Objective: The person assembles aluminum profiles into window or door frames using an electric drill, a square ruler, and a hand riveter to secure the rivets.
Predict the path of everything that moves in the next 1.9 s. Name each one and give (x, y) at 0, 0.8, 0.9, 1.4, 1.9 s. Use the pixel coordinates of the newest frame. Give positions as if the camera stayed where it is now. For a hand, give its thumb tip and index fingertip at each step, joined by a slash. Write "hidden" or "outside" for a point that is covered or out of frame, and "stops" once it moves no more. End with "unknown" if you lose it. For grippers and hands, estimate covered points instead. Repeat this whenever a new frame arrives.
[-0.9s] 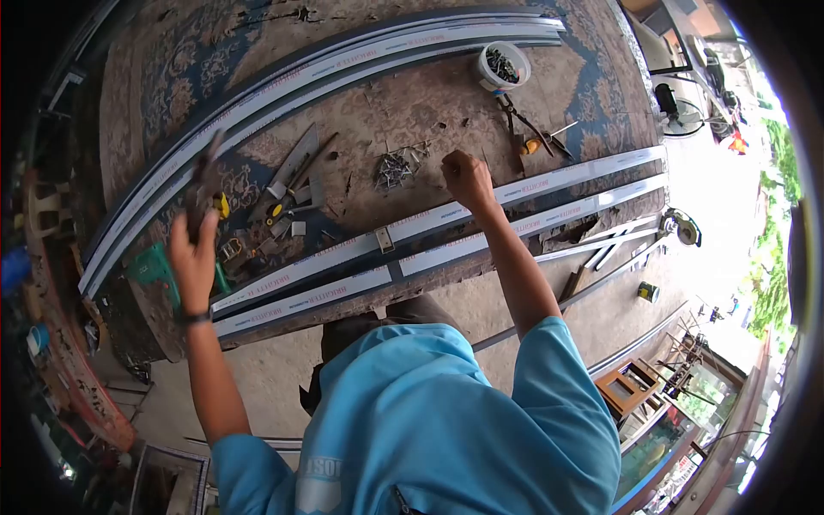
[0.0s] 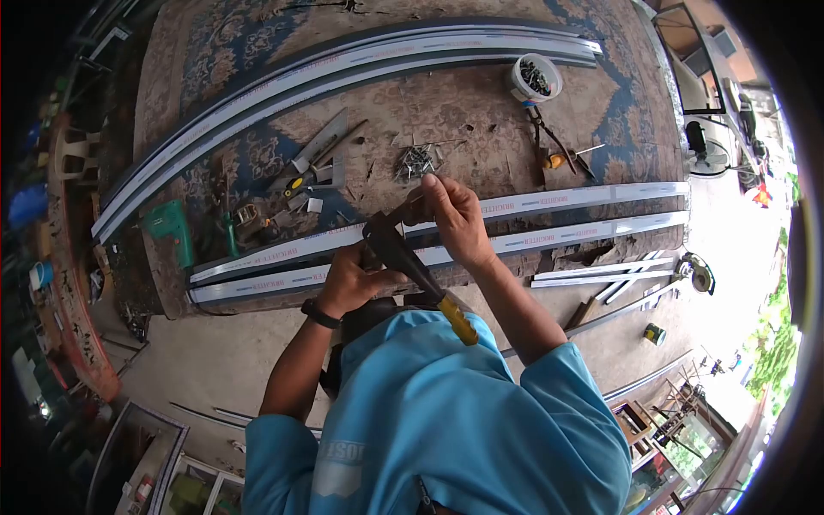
hand riveter with yellow grips: (407, 264) (394, 262) (376, 260) (379, 231) (388, 229)
left hand: (405, 280)/(394, 258) (380, 262)/(376, 235) (373, 241)/(374, 218) (367, 246)/(350, 217) (382, 245)/(371, 219)
right hand: (432, 177)/(419, 202) (411, 206)/(413, 222) (410, 202)/(408, 221) (404, 241)/(399, 198) (405, 244)/(400, 212)

